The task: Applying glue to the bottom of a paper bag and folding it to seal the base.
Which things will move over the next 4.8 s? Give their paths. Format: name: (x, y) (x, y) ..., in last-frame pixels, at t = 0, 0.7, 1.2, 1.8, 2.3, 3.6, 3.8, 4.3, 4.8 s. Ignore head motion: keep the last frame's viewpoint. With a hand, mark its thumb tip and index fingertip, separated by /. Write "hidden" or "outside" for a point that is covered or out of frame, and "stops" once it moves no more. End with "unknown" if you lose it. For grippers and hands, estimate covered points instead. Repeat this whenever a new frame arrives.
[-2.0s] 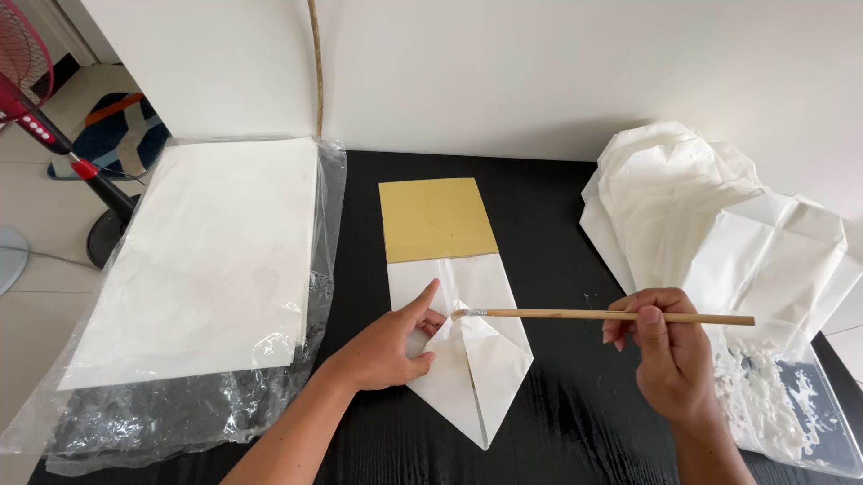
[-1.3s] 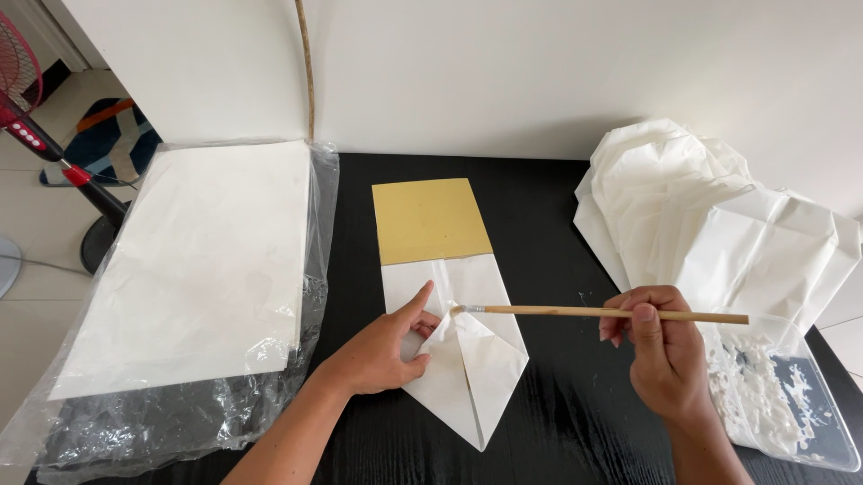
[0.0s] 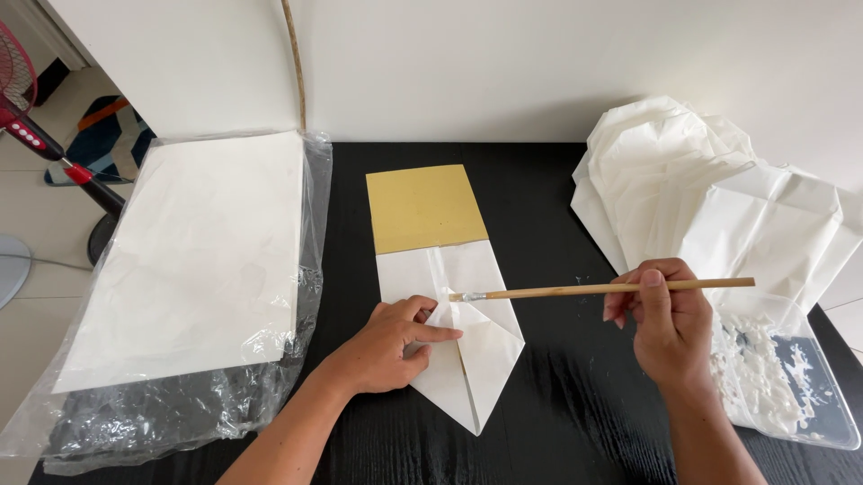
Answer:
long wooden glue brush: (601, 288) (603, 295) (615, 302) (629, 304) (618, 304) (610, 302) stops
right hand: (651, 271)/(632, 287) (648, 274)/(628, 294) (657, 279)/(636, 299) (669, 282)/(650, 304) (657, 283)/(637, 304) (655, 285)/(635, 299) (647, 287)/(632, 301) stops

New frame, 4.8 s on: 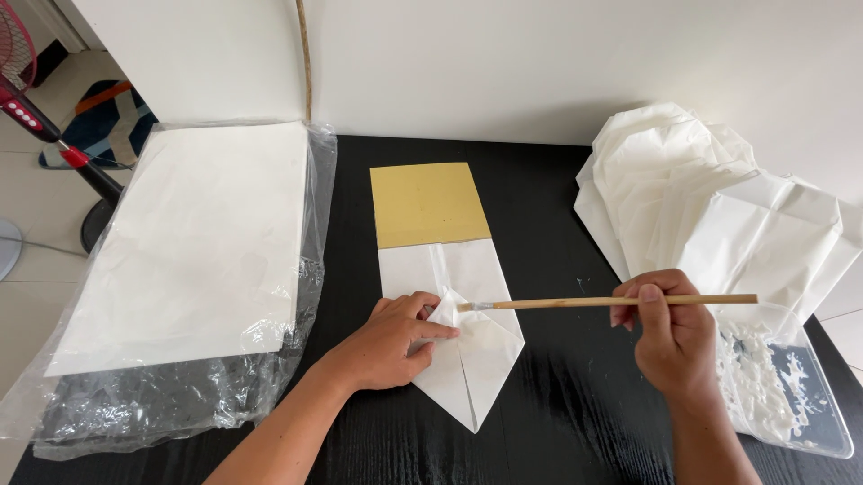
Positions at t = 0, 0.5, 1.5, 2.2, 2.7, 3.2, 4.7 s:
long wooden glue brush: (607, 302) (605, 298) (584, 293) (601, 293) (604, 291) (597, 299) (581, 300)
right hand: (650, 285)/(631, 301) (649, 280)/(630, 296) (633, 261)/(610, 286) (643, 259)/(624, 293) (647, 262)/(622, 289) (643, 270)/(623, 297) (626, 275)/(604, 298)

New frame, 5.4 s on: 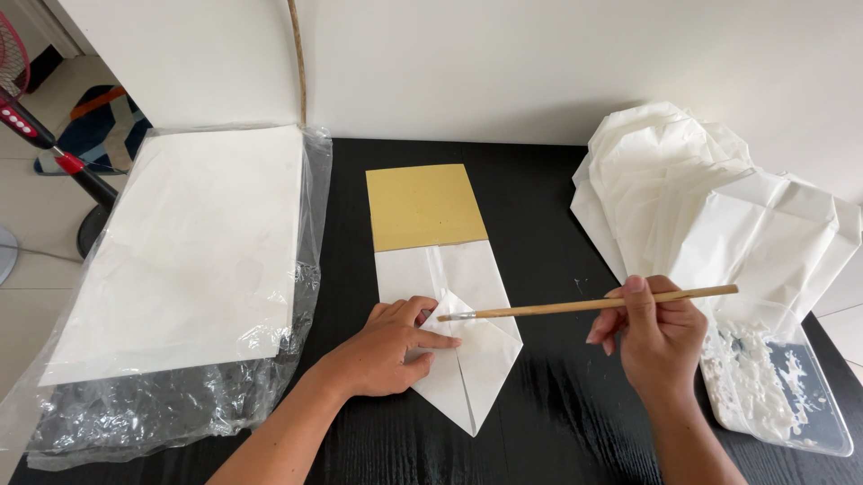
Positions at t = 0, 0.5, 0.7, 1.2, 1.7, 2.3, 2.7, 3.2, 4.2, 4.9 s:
long wooden glue brush: (588, 304) (589, 302) (599, 295) (601, 296) (589, 299) (600, 294) (606, 296) (624, 296) (709, 294) (790, 446)
left hand: (429, 359)/(457, 350) (429, 358)/(457, 350) (429, 359)/(457, 350) (429, 359)/(457, 349) (429, 360)/(457, 350) (429, 359)/(457, 350) (428, 359)/(456, 350) (429, 360)/(457, 350) (428, 360)/(456, 351) (442, 364)/(429, 270)
right hand: (634, 277)/(614, 303) (636, 272)/(615, 300) (644, 268)/(621, 295) (644, 270)/(622, 298) (633, 270)/(613, 301) (643, 266)/(622, 294) (648, 267)/(625, 294) (666, 266)/(644, 296) (848, 307)/(819, 310) outside/(837, 472)

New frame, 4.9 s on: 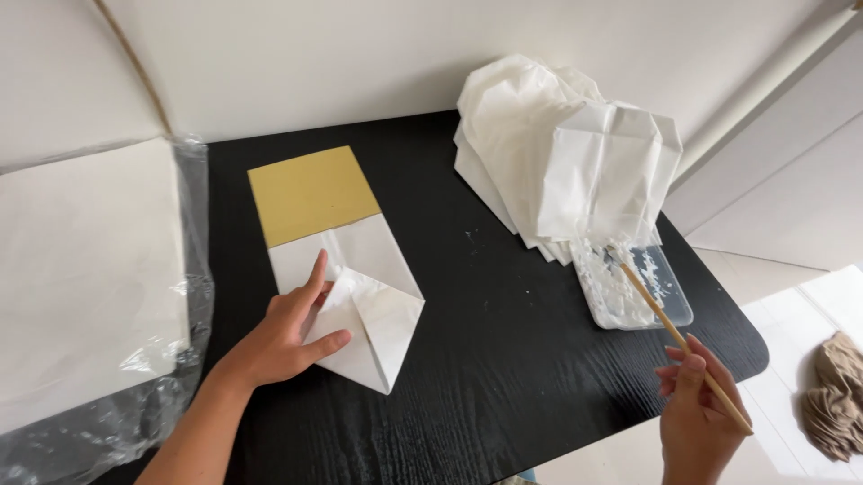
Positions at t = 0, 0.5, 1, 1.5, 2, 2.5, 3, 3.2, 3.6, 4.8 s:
long wooden glue brush: (674, 333) (681, 309) stops
white paper bag with yellow cardboard insert: (334, 257) (334, 257) (324, 261) (321, 260) (325, 261) (321, 261) stops
left hand: (346, 336)/(319, 252) (354, 320)/(321, 248) (349, 321)/(326, 245) (350, 321)/(337, 264) (336, 315)/(330, 263) (318, 315)/(306, 253) (334, 313)/(315, 260) (331, 315)/(334, 270) (365, 395)/(357, 310) (350, 378)/(350, 300)
right hand: (693, 352)/(686, 339) (564, 469)/(564, 439) (359, 325)/(362, 284) (363, 319)/(357, 307) (369, 308)/(371, 289) (361, 321)/(367, 288) (346, 343)/(362, 290) (343, 342)/(362, 291) (359, 339)/(355, 290) (358, 377)/(353, 304)

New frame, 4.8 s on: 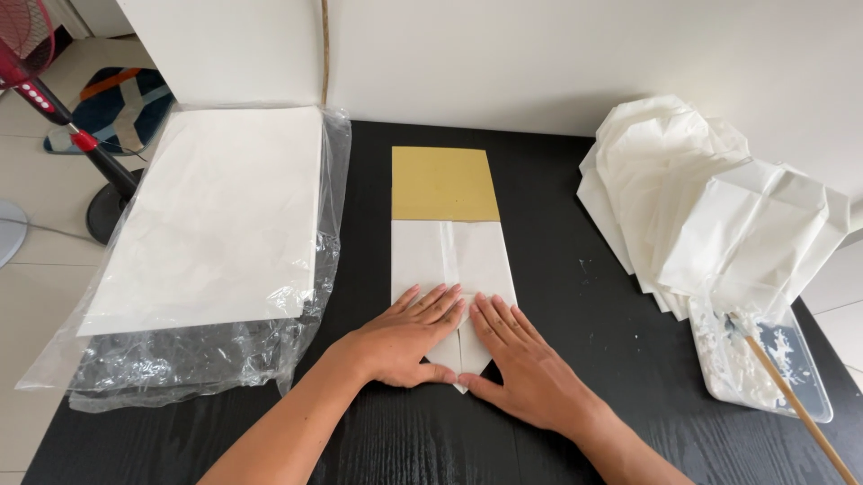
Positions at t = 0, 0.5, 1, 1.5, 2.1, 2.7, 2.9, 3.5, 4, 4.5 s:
white paper bag with yellow cardboard insert: (449, 255) (446, 269) (451, 327) (460, 351) (467, 334) (469, 290) (479, 270) (459, 269) (461, 269) (467, 265)
left hand: (457, 376)/(467, 300) (460, 450)/(462, 313) outside/(457, 476) outside (454, 452)/(438, 429) (453, 378)/(438, 359) (482, 354)/(451, 340) (486, 354)/(446, 357) (484, 356)/(448, 340) (495, 403)/(449, 342)
right hand: (461, 377)/(470, 305) (451, 408)/(471, 331) outside/(473, 462) outside (474, 459)/(494, 457) (488, 421)/(502, 413) (491, 415)/(507, 385) (458, 434)/(464, 382) (455, 439)/(453, 390) outside

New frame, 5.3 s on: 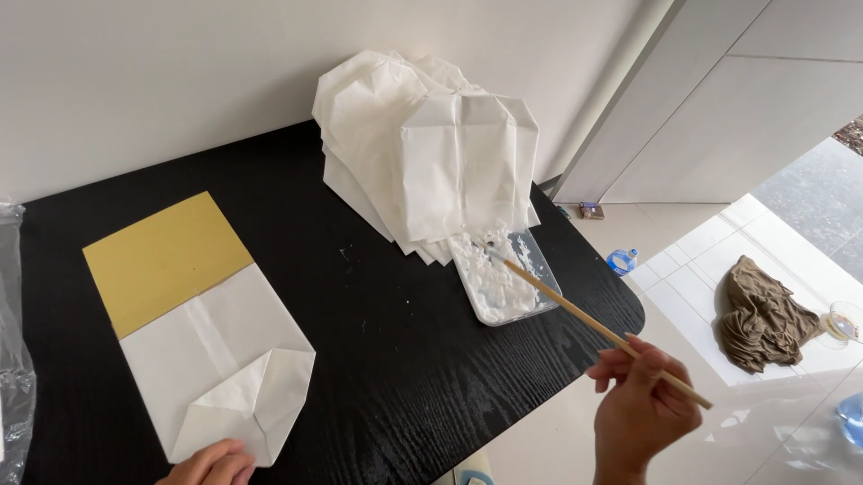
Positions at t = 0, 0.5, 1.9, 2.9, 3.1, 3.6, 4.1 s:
long wooden glue brush: (593, 323) (606, 316) (355, 412) (355, 427) (362, 437) (383, 452) (370, 451)
left hand: (243, 458)/(249, 462) outside/(233, 479) outside/(213, 414) outside/(213, 411) outside/(213, 413) outside/(215, 411) outside/(219, 415)
right hand: (657, 343)/(629, 341) (721, 343)/(661, 338) (432, 339)/(418, 371) (451, 369)/(426, 384) (446, 381)/(428, 399) (510, 416)/(481, 400) (461, 392)/(437, 410)

